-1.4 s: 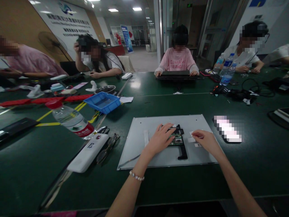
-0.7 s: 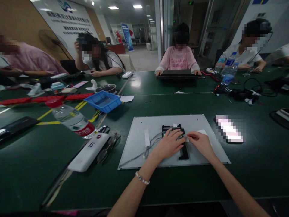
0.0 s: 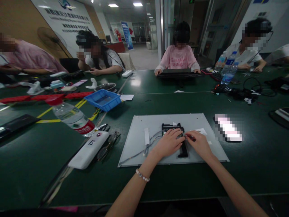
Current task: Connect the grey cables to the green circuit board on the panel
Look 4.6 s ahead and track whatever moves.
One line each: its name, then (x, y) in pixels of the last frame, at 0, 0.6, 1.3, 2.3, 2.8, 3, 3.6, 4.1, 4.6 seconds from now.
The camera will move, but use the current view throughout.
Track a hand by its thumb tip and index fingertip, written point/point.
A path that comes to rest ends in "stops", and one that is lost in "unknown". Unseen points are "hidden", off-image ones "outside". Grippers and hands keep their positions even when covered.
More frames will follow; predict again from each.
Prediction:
long white tape strip: (147, 136) (148, 137) (149, 138) (153, 145) (152, 144) (153, 144) (155, 149) (152, 140) (145, 139)
short white tape piece: (186, 138) (187, 139) (187, 139) (187, 139) (187, 139) (187, 139) (187, 139) (187, 139) (193, 133)
left hand: (181, 144)/(184, 140) (163, 132)/(165, 123) (147, 130)/(148, 131) (149, 148)/(153, 138) (151, 150)/(152, 141) (151, 149)/(152, 140) (160, 156)/(154, 141) (150, 151)/(153, 150) (142, 145)/(145, 144)
right hand: (188, 137)/(185, 136) (192, 136)/(188, 134) (192, 138)/(188, 137) (157, 171)/(151, 157) (156, 175)/(152, 159) (156, 175)/(152, 161) (188, 136)/(184, 129) (189, 142)/(184, 135) (196, 129)/(194, 128)

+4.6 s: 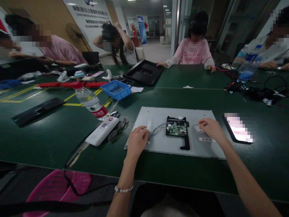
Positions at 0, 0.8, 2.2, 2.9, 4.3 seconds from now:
tiny white tape piece: (180, 118) (185, 113) (187, 117) (189, 117) (180, 119)
left hand: (146, 132)/(149, 131) (148, 133)/(151, 133) (170, 136)/(173, 115) stops
right hand: (200, 124)/(199, 123) (187, 116)/(183, 114) (189, 119)/(186, 115) (191, 117)/(189, 117) (204, 128)/(201, 123)

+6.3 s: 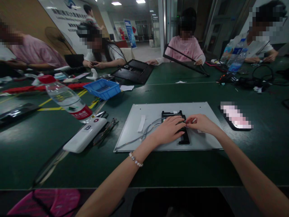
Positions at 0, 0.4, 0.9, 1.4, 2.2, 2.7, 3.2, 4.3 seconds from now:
long white tape strip: (142, 124) (142, 124) (142, 124) (140, 130) (150, 132) (149, 130) (150, 131) (152, 133)
left hand: (183, 133)/(188, 126) (180, 128)/(184, 118) (148, 114)/(149, 109) (141, 121)/(143, 121) (151, 122)/(154, 122) (152, 124)/(153, 125) (150, 131)/(150, 125) (150, 127)/(148, 124)
right hand: (187, 126)/(186, 125) (194, 117)/(188, 112) (196, 117)/(187, 113) (194, 116)/(186, 110) (169, 136)/(161, 126) (156, 155)/(150, 140) (156, 159)/(150, 145) (158, 156)/(152, 145)

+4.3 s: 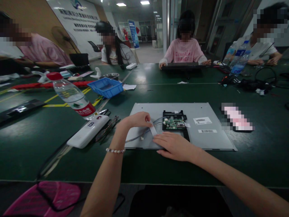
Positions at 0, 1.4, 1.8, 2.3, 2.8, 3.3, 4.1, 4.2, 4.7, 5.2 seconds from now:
long white tape strip: (153, 130) (152, 129) (151, 127) (144, 123) (144, 120) stops
short white tape piece: (187, 125) (187, 125) (187, 125) (197, 117) (197, 118) stops
tiny white tape piece: (176, 112) (176, 112) (176, 112) (176, 112) (183, 108) (189, 104) (190, 108) (190, 108) (181, 109) hidden
left hand: (151, 126)/(149, 122) (152, 121)/(152, 118) (147, 121)/(150, 122) (148, 112)/(150, 110) (173, 127)/(170, 109) (174, 127)/(170, 109) unknown
right hand: (158, 153)/(153, 143) (192, 120)/(188, 118) (189, 126)/(188, 125) (202, 117)/(200, 116) (180, 114)/(176, 111) (191, 107)/(187, 106) (192, 110)/(191, 110) (192, 109)/(190, 110) (183, 110)/(179, 109) (177, 111)/(174, 111)

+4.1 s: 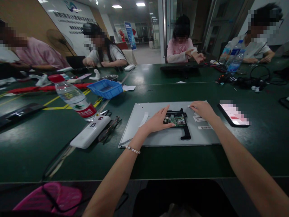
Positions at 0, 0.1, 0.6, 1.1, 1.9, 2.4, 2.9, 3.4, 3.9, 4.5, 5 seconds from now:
short white tape piece: (196, 117) (196, 117) (196, 117) (196, 117) (196, 117) (196, 117) (196, 116) (197, 115) (188, 120) stops
tiny white tape piece: (189, 106) (189, 106) (180, 107) hidden hidden (174, 110) stops
right hand: (192, 108)/(190, 108) (191, 107)/(190, 108) (182, 108)/(179, 107) (177, 110)/(174, 110) (176, 111)/(173, 112) (193, 110)/(190, 108) (200, 115)/(196, 111) (198, 114)/(196, 114) (190, 120)/(185, 116) (189, 121)/(184, 114) (189, 120)/(184, 114)

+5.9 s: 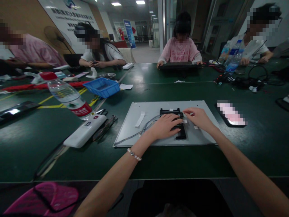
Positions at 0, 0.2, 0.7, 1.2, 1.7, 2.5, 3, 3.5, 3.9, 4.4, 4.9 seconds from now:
long white tape strip: (140, 119) (140, 119) (139, 120) (140, 113) (147, 125) (147, 123) (147, 124) (147, 123) (149, 124) (149, 125) (148, 122)
left hand: (180, 130)/(184, 122) (176, 124)/(179, 113) (142, 116)/(143, 113) (141, 113)/(141, 114) (146, 119)/(146, 119) (144, 120)/(147, 121) (145, 121)/(147, 121) (149, 124)/(148, 121) (149, 124)/(148, 120) (150, 125)/(148, 120) (150, 121)/(149, 115)
right hand: (187, 115)/(182, 113) (187, 114)/(181, 113) (185, 115)/(179, 115) (183, 116)/(177, 115) (159, 132)/(151, 123) (150, 141)/(146, 137) (150, 139)/(146, 137) (151, 140)/(147, 136) (151, 138)/(149, 138) (156, 135)/(154, 136) (191, 114)/(187, 113)

